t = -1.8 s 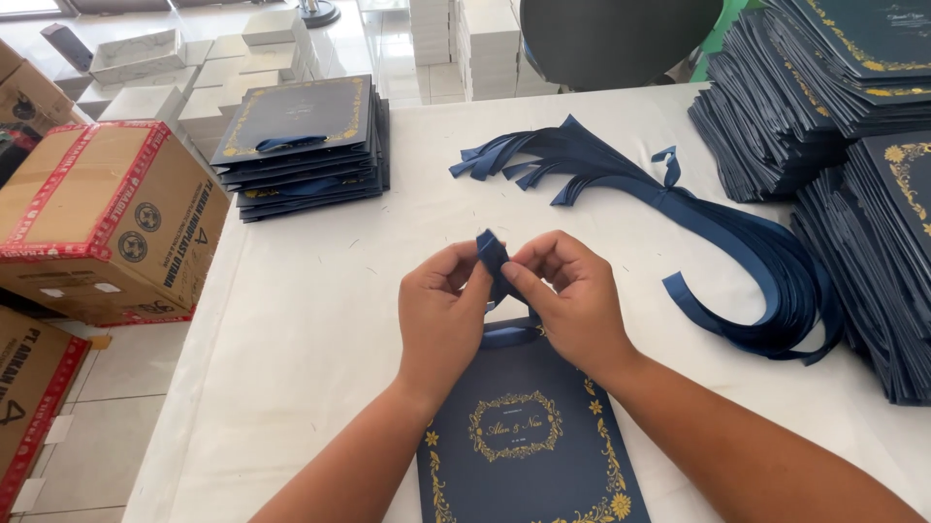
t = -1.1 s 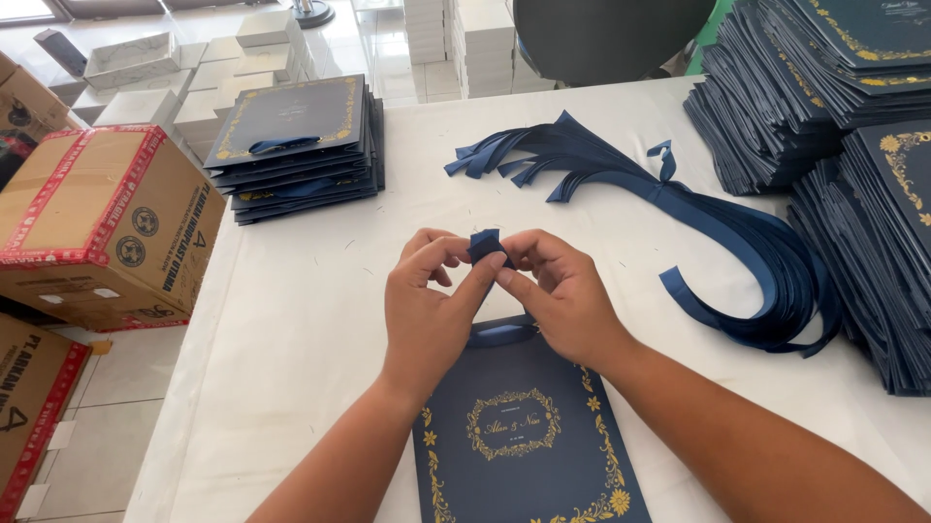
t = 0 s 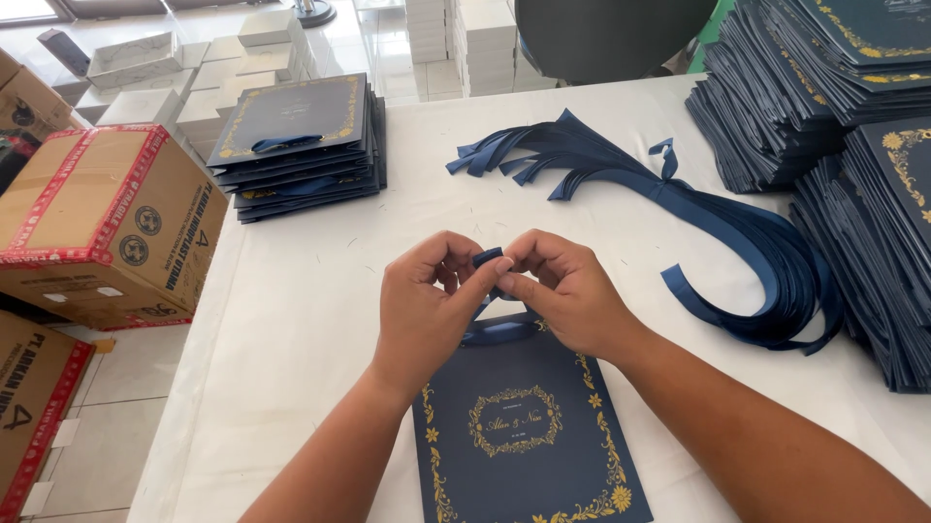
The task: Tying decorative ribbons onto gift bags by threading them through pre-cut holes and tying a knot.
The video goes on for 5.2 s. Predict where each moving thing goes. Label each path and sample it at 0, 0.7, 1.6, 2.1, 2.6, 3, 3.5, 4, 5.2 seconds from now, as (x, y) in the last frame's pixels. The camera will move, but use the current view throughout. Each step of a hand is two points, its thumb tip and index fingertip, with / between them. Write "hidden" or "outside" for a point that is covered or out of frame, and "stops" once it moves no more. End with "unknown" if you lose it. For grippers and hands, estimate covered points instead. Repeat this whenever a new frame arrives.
navy gift bag with gold floral print: (515, 421) (515, 421) (515, 421) (515, 421) (515, 421) (515, 421) (515, 421) (519, 397) (524, 355)
navy satin ribbon handle: (492, 273) (502, 274) (501, 275) (500, 274) (498, 279) (499, 278) (492, 271) (481, 262) (514, 275)
left hand: (509, 261)/(486, 270) (502, 276)/(504, 252) (512, 280)/(508, 257) (507, 283)/(506, 260) (502, 268)/(497, 259) (502, 261)/(494, 264) (474, 237)/(476, 238) (425, 222)/(430, 236) (500, 291)/(461, 246)
right hand: (499, 276)/(496, 273) (498, 266)/(498, 272) (499, 270)/(497, 279) (503, 270)/(502, 277) (501, 274)/(496, 265) (493, 280)/(495, 273) (499, 274)/(489, 257) (514, 264)/(499, 282) (518, 263)/(543, 293)

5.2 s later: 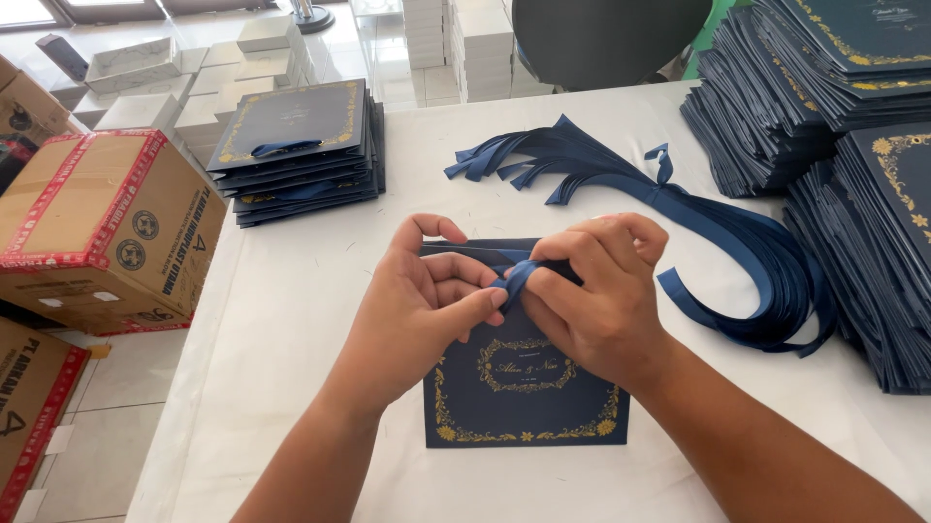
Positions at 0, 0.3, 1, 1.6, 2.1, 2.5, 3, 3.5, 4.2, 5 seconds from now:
navy gift bag with gold floral print: (525, 357) (516, 380) (516, 405) (511, 405) (520, 401) (526, 410) (533, 397) (532, 400) (530, 411) (536, 427)
navy satin ribbon handle: (515, 278) (494, 278) (496, 272) (494, 270) (500, 270) (519, 278) (518, 278) (521, 279) (502, 272) (507, 277)
left hand: (501, 293)/(463, 249) (484, 299)/(475, 219) (493, 282)/(475, 211) (478, 272)/(497, 226) (488, 272)/(485, 212) (495, 274)/(496, 221) (499, 265)/(468, 213) (520, 282)/(517, 255) (483, 251)/(491, 252) (495, 263)/(497, 266)
right hand: (519, 266)/(544, 296) (509, 283)/(522, 294) (510, 279)/(515, 294) (525, 274)/(508, 284) (508, 267)/(514, 290) (504, 270)/(501, 271) (530, 274)/(531, 270) (528, 267)/(527, 262) (508, 275)/(517, 272) (518, 273)/(503, 286)

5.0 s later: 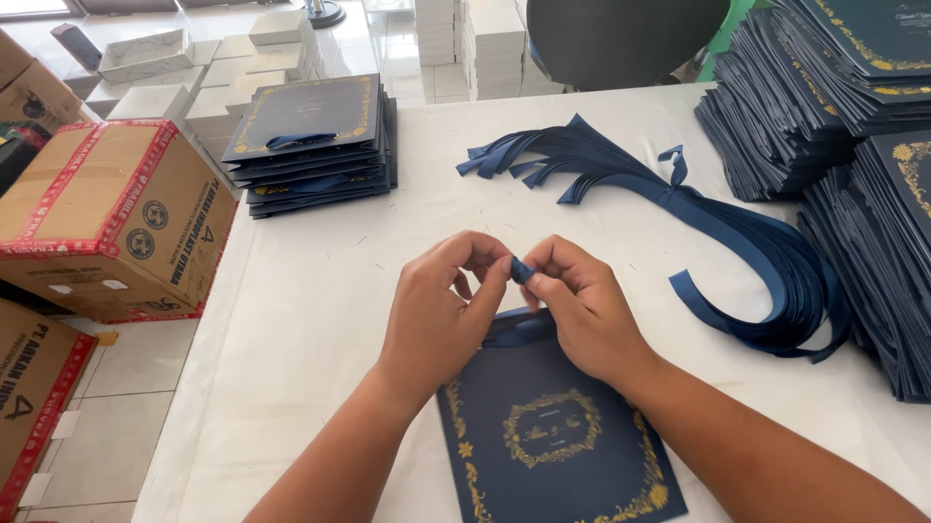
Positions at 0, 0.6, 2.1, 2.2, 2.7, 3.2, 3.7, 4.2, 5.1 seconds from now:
navy satin ribbon handle: (521, 275) (519, 271) (523, 270) (523, 269) (524, 287) (507, 338) (503, 289) (522, 277) (526, 286)
left hand: (510, 260)/(512, 264) (514, 266)/(517, 251) (512, 257)/(514, 256) (512, 255)/(514, 254) (517, 256)/(506, 219) (495, 249)/(500, 246) (502, 253)/(523, 258) (508, 276)/(514, 279) (515, 276)/(532, 293)
right hand: (532, 271)/(516, 284) (532, 261)/(516, 278) (537, 264)/(521, 275) (535, 263)/(517, 269) (538, 252)/(523, 257) (542, 261)/(525, 263) (520, 273)/(519, 286) (519, 283)/(521, 226) (538, 274)/(539, 269)

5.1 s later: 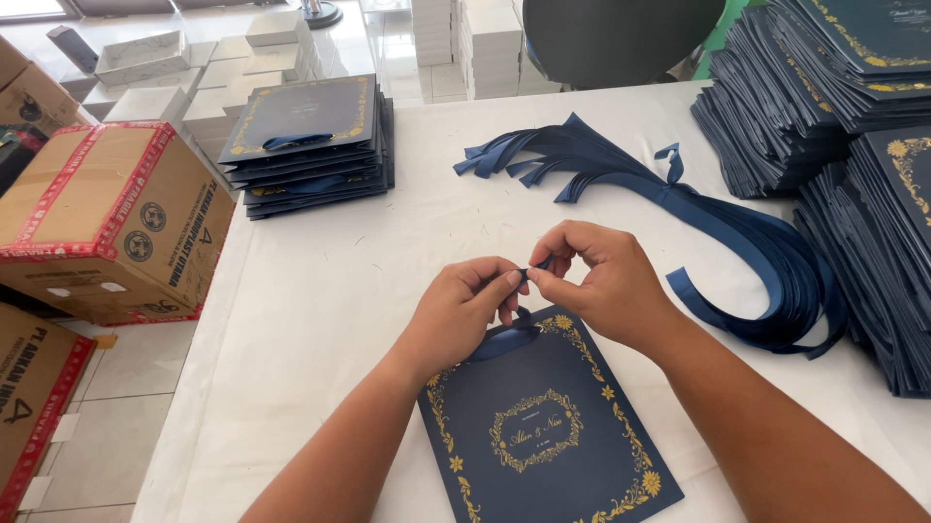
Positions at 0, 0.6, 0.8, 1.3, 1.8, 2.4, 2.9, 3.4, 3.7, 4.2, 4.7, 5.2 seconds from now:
navy satin ribbon handle: (522, 285) (521, 274) (521, 277) (528, 292) (509, 268) (516, 272) (511, 277) (513, 284) (514, 281) (513, 287) (521, 287) (531, 279)
left hand: (511, 275)/(529, 292) (523, 275)/(533, 286) (528, 277)/(534, 285) (529, 285)/(538, 288) (514, 269)/(521, 265) (506, 270)/(506, 262) (502, 274)/(510, 283) (506, 275)/(518, 288) (505, 271)/(516, 290) (502, 273)/(527, 259) (513, 270)/(523, 299) (471, 366)/(469, 314)
right hand: (534, 273)/(536, 268) (535, 276)/(533, 244) (523, 285)/(525, 249) (530, 281)/(533, 280) (501, 301)/(515, 237) (521, 264)/(513, 277) (523, 260)/(520, 279) (514, 271)/(516, 290) (522, 269)/(521, 286) (512, 282)/(518, 272) (529, 266)/(527, 263) (563, 222)/(563, 225)

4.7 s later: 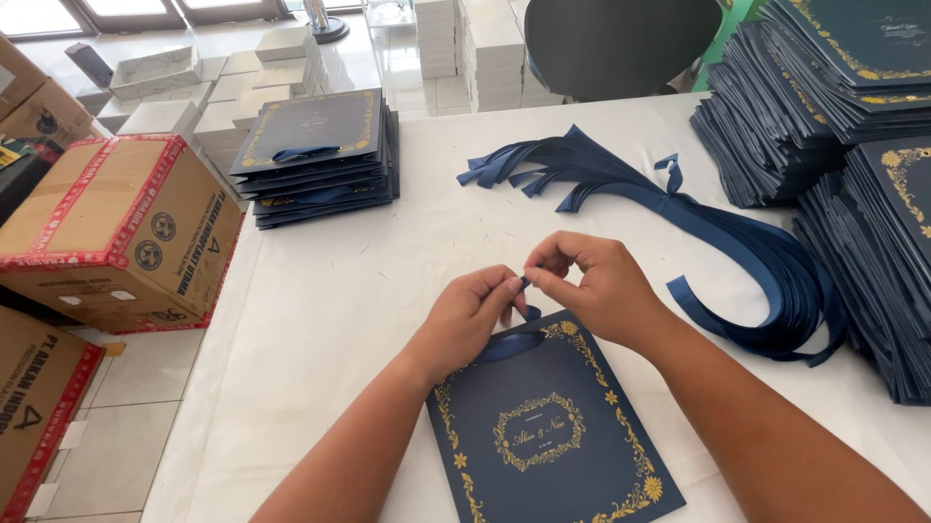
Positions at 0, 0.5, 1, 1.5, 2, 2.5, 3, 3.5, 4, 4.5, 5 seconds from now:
navy gift bag with gold floral print: (538, 430) (549, 432) (610, 395) (597, 421) (564, 417) (588, 418) (582, 444) (570, 435) (584, 413) (595, 424) (554, 330)
navy satin ribbon handle: (524, 295) (533, 287) (632, 351) (599, 460) (571, 428) (546, 400) (560, 408) (580, 420) (590, 376) (607, 369) (544, 243)
left hand: (516, 278)/(525, 307) (475, 372)/(473, 322) (470, 406)/(502, 416) (492, 478)/(536, 496) (524, 486)/outside (474, 463)/(507, 492) (494, 470)/(506, 516) (482, 414)/(486, 380) (502, 381)/(538, 328) (521, 390)/(425, 253) (490, 357)/(472, 319)
right hand: (531, 274)/(529, 271) (564, 232)/(564, 235) (640, 323)/(668, 264) (610, 430)/(584, 425) (566, 410)/(607, 427) (601, 433)/(627, 449) (648, 452)/(613, 462) (628, 477)/(593, 388) (655, 382)/(666, 338) (728, 391)/(776, 223) (623, 360)/(622, 314)

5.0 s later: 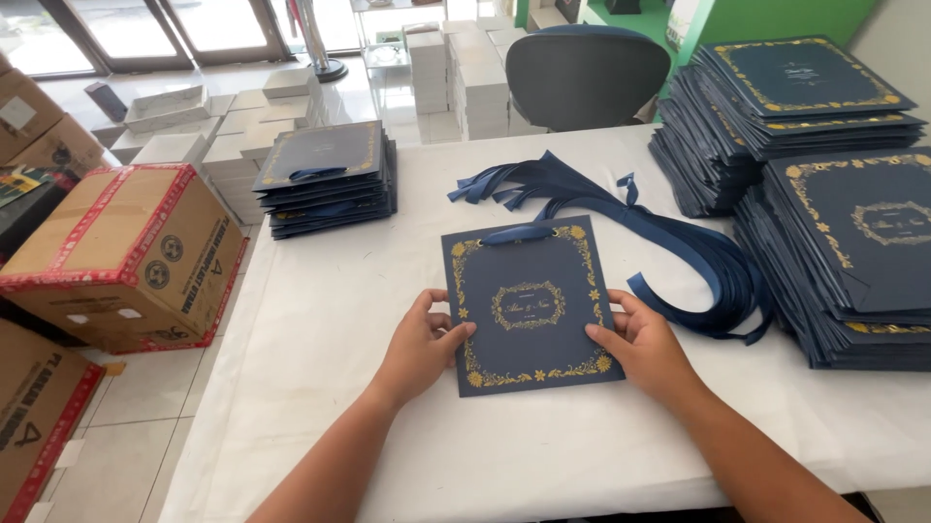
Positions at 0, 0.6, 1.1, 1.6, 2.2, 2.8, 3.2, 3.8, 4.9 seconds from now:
navy gift bag with gold floral print: (528, 305) (471, 264) (401, 184) (313, 89) (318, 135) (316, 141) (305, 140) (311, 144) (339, 124)
navy satin ribbon handle: (518, 234) (481, 193) (365, 111) (297, 54) (315, 106) (312, 109) (303, 107) (303, 113) (341, 92)
left hand: (476, 329)/(461, 301) (404, 259)/(405, 243) (344, 225)/(339, 213) (415, 246)/(417, 248) (421, 266)/(427, 263) (422, 271)/(427, 268) (424, 274)/(428, 270) (427, 277)/(430, 272) (455, 279)/(457, 271)
right hand: (586, 330)/(586, 295) (526, 320)/(525, 292) (463, 229)/(473, 207) (383, 101)/(385, 95) (371, 142)/(386, 148) (387, 148)/(388, 160) (332, 185)/(336, 150) (349, 181)/(345, 156) (513, 275)/(535, 281)

